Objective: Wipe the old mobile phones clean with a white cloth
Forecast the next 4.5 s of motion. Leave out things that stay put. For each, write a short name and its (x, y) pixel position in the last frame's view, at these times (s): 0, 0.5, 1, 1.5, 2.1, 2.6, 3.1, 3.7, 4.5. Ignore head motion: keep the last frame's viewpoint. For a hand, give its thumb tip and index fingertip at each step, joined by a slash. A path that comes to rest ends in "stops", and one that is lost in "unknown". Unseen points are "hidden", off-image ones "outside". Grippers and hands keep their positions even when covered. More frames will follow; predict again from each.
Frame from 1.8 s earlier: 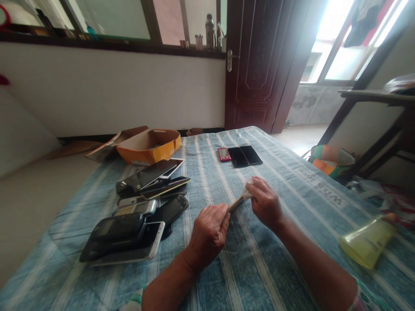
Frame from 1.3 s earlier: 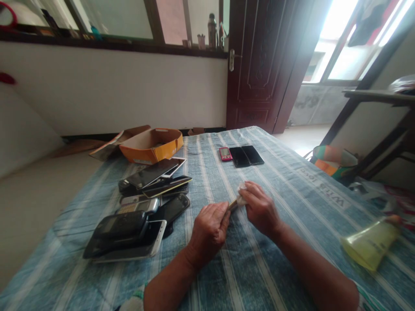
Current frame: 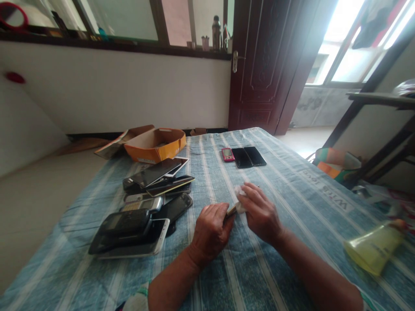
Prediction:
gold smartphone with black screen: (234, 209) (238, 204) (241, 198) (241, 199) (237, 204) (235, 206) (238, 204) (240, 207) (239, 211)
small white cloth: (240, 200) (253, 190) (257, 187) (257, 187) (246, 195) (243, 200) (255, 190) (260, 189) (256, 193)
left hand: (233, 214)/(232, 210) (232, 213)/(231, 205) (228, 211)/(236, 200) (230, 212)/(235, 202) (227, 209)/(231, 202) (229, 210)/(232, 204) (229, 209)/(233, 206) (238, 224)/(235, 205) (231, 233)/(232, 199)
right hand: (249, 202)/(235, 197) (260, 191)/(249, 185) (258, 193)/(251, 188) (258, 191)/(251, 186) (254, 197)/(240, 192) (251, 201)/(236, 196) (261, 192)/(250, 186) (257, 195)/(250, 190) (254, 193)/(250, 190)

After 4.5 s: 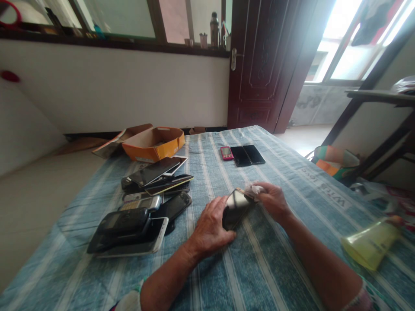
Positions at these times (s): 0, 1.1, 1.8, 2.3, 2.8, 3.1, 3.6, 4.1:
gold smartphone with black screen: (237, 209) (232, 209) (227, 213) (233, 205) (226, 215) (222, 218) (232, 208) (225, 217)
small white cloth: (254, 191) (247, 198) (240, 207) (225, 215) (239, 204) (235, 211) (218, 211) (227, 203)
left hand: (230, 231)/(230, 197) (228, 229)/(222, 209) (228, 233)/(223, 208) (230, 232)/(224, 207) (231, 236)/(225, 207) (226, 241)/(223, 197) (223, 237)/(225, 204) (225, 230)/(226, 208)
right hand: (253, 191)/(248, 189) (253, 198)/(240, 194) (246, 203)/(232, 200) (231, 214)/(219, 209) (246, 202)/(233, 198) (242, 211)/(227, 201) (225, 224)/(212, 222) (235, 209)/(225, 212)

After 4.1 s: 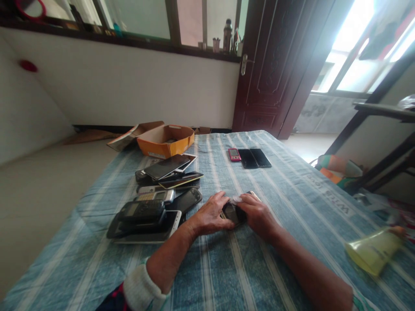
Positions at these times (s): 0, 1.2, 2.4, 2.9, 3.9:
gold smartphone with black screen: (239, 212) (248, 209) stops
small white cloth: (235, 200) (241, 200) (238, 210) (238, 214) (242, 205)
left hand: (233, 226)/(234, 206) (246, 204)/(245, 195) (238, 200)/(237, 201) (239, 204)/(235, 200) (248, 211)/(244, 201)
right hand: (243, 207)/(233, 209) (241, 203)/(236, 194) (242, 214)/(237, 215) (244, 217)/(235, 215) (245, 208)/(238, 203)

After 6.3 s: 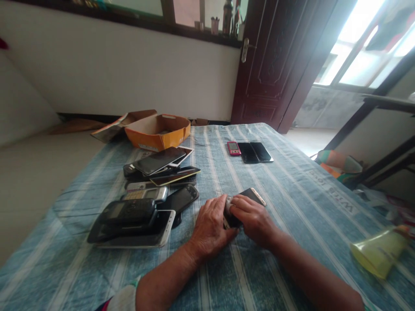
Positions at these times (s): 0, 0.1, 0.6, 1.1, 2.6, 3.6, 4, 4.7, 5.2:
gold smartphone with black screen: (244, 204) (238, 213) (244, 203) (237, 209) (239, 207) (239, 207) (234, 208) (239, 207) (245, 211)
small white cloth: (230, 206) (234, 201) (231, 210) (248, 196) (257, 199) (254, 192) (241, 197) (253, 187) (258, 191)
left hand: (233, 228)/(228, 197) (233, 228)/(229, 197) (232, 227)/(227, 195) (231, 227)/(227, 194) (231, 226)/(225, 191) (230, 224)/(224, 192) (233, 223)/(225, 194) (231, 222)/(224, 200) (231, 226)/(235, 205)
right hand: (233, 213)/(227, 215) (239, 205)/(233, 208) (239, 214)/(229, 215) (250, 201)/(244, 207) (265, 206)/(255, 210) (258, 196)/(249, 197) (244, 201)/(240, 206) (261, 192)/(249, 190) (260, 193)/(254, 199)

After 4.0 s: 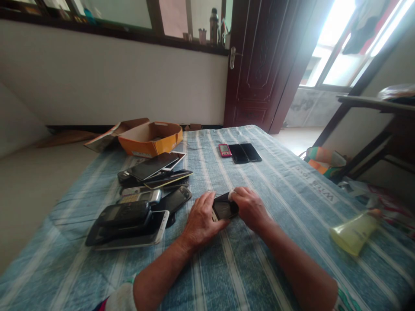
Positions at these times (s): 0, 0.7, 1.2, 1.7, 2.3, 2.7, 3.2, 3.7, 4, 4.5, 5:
gold smartphone with black screen: (226, 206) (230, 205) (234, 208) (232, 215) (233, 216) (242, 208) (237, 213) (231, 222) (231, 229) (230, 210) (233, 191)
small white cloth: (231, 196) (241, 185) (245, 188) (234, 199) (235, 200) (259, 189) (252, 195) (250, 196) (246, 196) (253, 192) (252, 185)
left hand: (225, 220)/(216, 194) (223, 220)/(216, 200) (223, 223)/(224, 203) (224, 223)/(228, 207) (229, 223)/(231, 210) (229, 222)/(231, 212) (233, 216)/(232, 208) (239, 200)/(233, 209) (245, 203)/(245, 211) (238, 182)/(235, 187) (227, 168)/(226, 171)
right hand: (235, 199)/(231, 204) (248, 189)/(238, 189) (247, 190)/(242, 196) (236, 200)/(233, 207) (238, 201)/(235, 211) (264, 191)/(255, 188) (257, 197)/(248, 194) (254, 199)/(245, 195) (252, 199)/(242, 197) (262, 194)/(252, 193) (255, 187)/(249, 184)

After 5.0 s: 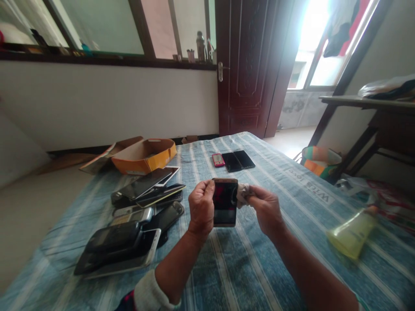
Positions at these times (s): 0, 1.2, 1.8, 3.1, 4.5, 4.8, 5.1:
gold smartphone with black screen: (224, 203) (226, 216) (229, 208) (233, 202) (213, 224) (220, 222) (214, 225)
small white cloth: (243, 195) (225, 198) (238, 189) (244, 189) (214, 214) (206, 218) (213, 214)
left hand: (216, 181)/(217, 183) (223, 204)/(231, 195) (220, 203)/(228, 200) (222, 200)/(229, 195) (204, 226)/(211, 225) (204, 222)/(210, 226) (205, 222)/(210, 223)
right hand: (246, 197)/(240, 194) (230, 205)/(218, 201) (246, 191)/(234, 190) (249, 192)/(236, 190) (216, 218)/(214, 220) (210, 223)/(208, 225) (217, 218)/(217, 223)

